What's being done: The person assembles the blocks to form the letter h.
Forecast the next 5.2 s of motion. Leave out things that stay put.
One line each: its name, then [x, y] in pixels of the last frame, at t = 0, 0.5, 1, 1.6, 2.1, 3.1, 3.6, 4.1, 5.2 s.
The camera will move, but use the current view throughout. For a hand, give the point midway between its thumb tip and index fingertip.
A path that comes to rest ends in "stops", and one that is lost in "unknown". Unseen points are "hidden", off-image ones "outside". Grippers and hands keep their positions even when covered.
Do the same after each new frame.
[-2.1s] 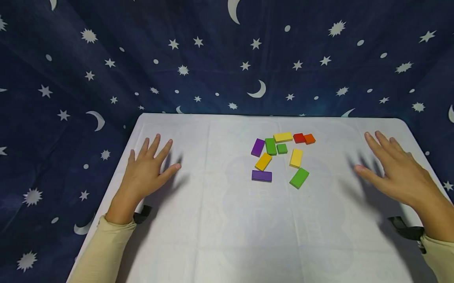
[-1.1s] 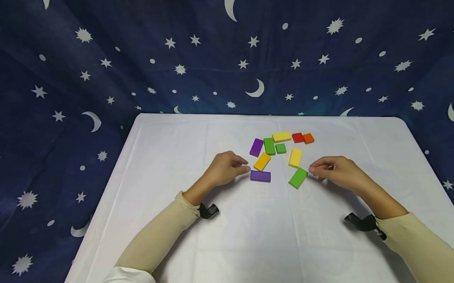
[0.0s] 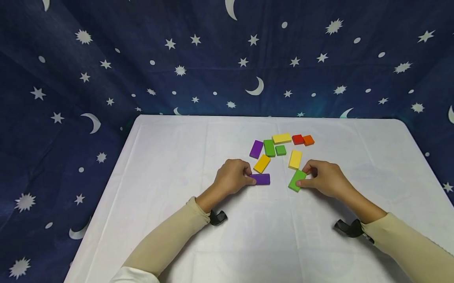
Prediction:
purple rectangular block: [260, 179] [248, 179] [232, 176] [233, 180] [238, 186] stops
green rectangular block: [297, 181] [290, 179] [254, 168] [244, 154] [242, 159] [239, 163] stops
left hand: [255, 181] [247, 183] [235, 175] [235, 177] [237, 184] stops
right hand: [302, 181] [292, 176] [257, 162] [245, 148] [242, 154] [243, 160] stops

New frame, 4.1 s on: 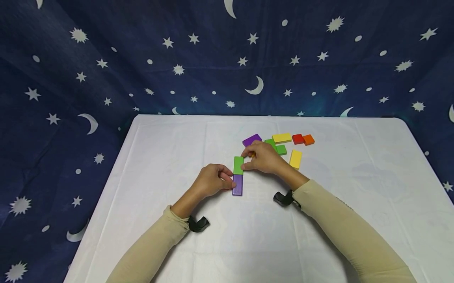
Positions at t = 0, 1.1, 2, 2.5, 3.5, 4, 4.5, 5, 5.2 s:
golden yellow rectangular block: hidden hidden [253, 149] [254, 148] [247, 149] [241, 147] [237, 146] stops
left hand: [235, 182] [236, 182] [235, 169] [240, 174] stops
right hand: [243, 164] [243, 163] [253, 150] [259, 149] [253, 146] [246, 143] [241, 142] stops

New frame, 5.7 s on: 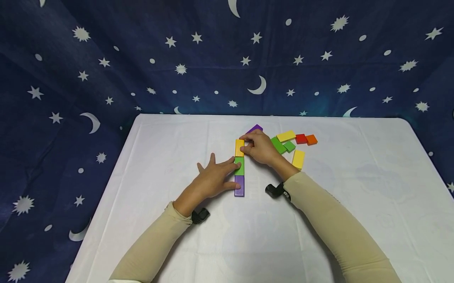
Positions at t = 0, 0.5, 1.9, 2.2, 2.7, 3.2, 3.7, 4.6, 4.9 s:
right hand: [242, 144] [242, 144] [243, 147] [242, 147] [242, 147] [242, 147] [243, 140] [259, 130] [257, 130]

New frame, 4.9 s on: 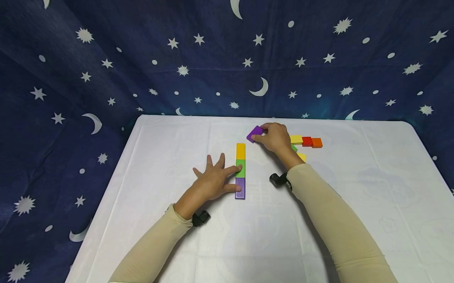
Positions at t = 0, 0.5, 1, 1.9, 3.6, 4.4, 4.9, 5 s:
purple rectangular block: [255, 134] [252, 133] [250, 131] [243, 132] stops
right hand: [259, 132] [255, 130] [252, 126] [246, 127] [245, 133] stops

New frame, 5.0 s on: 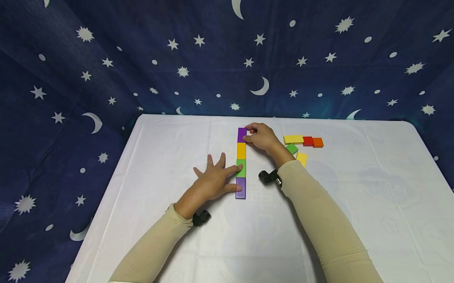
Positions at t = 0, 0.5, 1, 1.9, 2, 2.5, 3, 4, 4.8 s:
light yellow rectangular block: [294, 139] [294, 139] [294, 139] [294, 139] [294, 139] [292, 139] [294, 139] [289, 141] [287, 163]
right hand: [245, 133] [246, 133] [247, 130] [281, 132] [285, 133] [295, 136] [295, 139] [292, 140] [287, 160]

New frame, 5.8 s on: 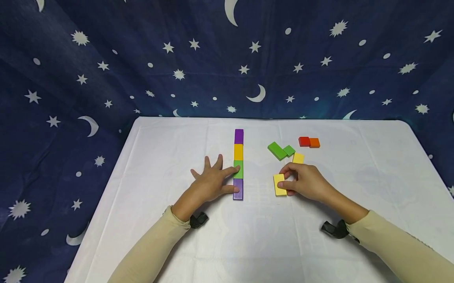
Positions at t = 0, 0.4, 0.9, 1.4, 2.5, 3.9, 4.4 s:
right hand: [281, 182] [282, 185] [283, 185] [286, 188] [286, 168] [281, 149] [285, 151]

